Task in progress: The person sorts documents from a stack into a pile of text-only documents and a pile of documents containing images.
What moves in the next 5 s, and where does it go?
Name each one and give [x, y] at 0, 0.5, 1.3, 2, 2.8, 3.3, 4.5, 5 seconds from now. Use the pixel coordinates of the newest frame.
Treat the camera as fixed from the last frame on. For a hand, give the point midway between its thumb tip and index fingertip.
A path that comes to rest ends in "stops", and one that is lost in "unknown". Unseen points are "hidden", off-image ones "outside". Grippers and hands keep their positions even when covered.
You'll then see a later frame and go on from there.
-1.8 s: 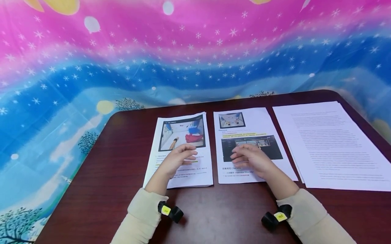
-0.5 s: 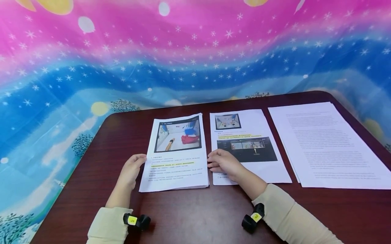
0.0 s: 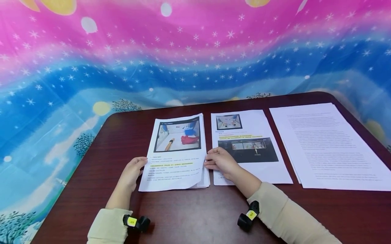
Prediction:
printed sheet with color photo and yellow highlight: [175, 150] [176, 150] [173, 148] [179, 148] [191, 144] [200, 142] [226, 139] [239, 140]
left hand: [148, 159] [147, 158] [143, 158] [149, 158] [159, 155] [168, 152] [192, 147] [204, 148]
right hand: [209, 156] [204, 160] [204, 160] [211, 160] [225, 156] [235, 155] [263, 153] [275, 152]

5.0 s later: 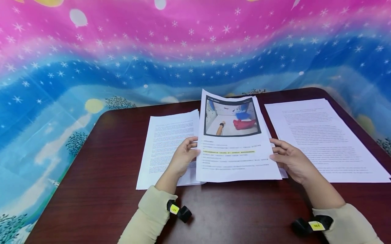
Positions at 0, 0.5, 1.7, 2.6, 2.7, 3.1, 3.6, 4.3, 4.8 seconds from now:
printed sheet with color photo and yellow highlight: [235, 137] [243, 138] [245, 142] stops
left hand: [201, 145] [211, 144] [214, 147] [201, 148] [198, 149] [188, 150] [175, 153] [156, 153] [147, 152]

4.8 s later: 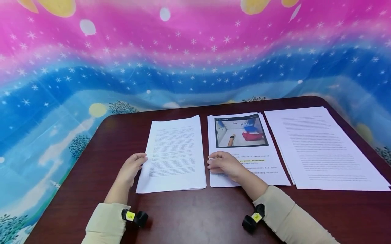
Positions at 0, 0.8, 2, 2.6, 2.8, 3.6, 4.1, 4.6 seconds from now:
text-only printed sheet: [173, 152] [173, 152] [173, 153] [170, 152] [169, 152] [175, 151] [183, 148] [192, 145]
left hand: [148, 156] [145, 157] [144, 161] [140, 159] [140, 159] [144, 158] [150, 156] [160, 155]
right hand: [211, 161] [205, 162] [204, 162] [205, 161] [204, 161] [206, 160] [214, 159] [227, 157]

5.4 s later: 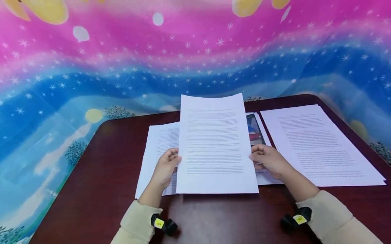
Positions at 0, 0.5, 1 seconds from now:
text-only printed sheet: [215, 142] [231, 141] [247, 141]
left hand: [183, 154] [199, 151] [213, 150]
right hand: [251, 155] [269, 154] [285, 155]

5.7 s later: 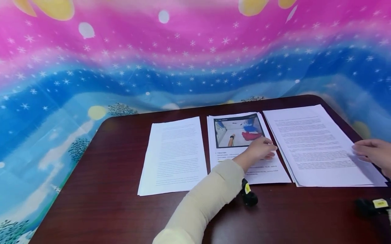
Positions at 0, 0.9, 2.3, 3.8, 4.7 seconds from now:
left hand: [278, 146] [242, 144] [188, 151] [146, 160] [144, 159]
right hand: [359, 144] [292, 137] [231, 149] [208, 154] [204, 154]

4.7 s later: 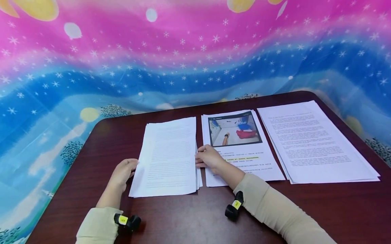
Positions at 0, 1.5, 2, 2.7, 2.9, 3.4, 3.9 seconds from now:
text-only printed sheet: [167, 156] [171, 156] [182, 151] [201, 146] [209, 143] [225, 139] [240, 135]
left hand: [138, 161] [141, 164] [151, 161] [171, 156] [178, 154] [192, 150] [208, 145]
right hand: [198, 154] [204, 157] [215, 154] [237, 150] [244, 149] [259, 147] [278, 146]

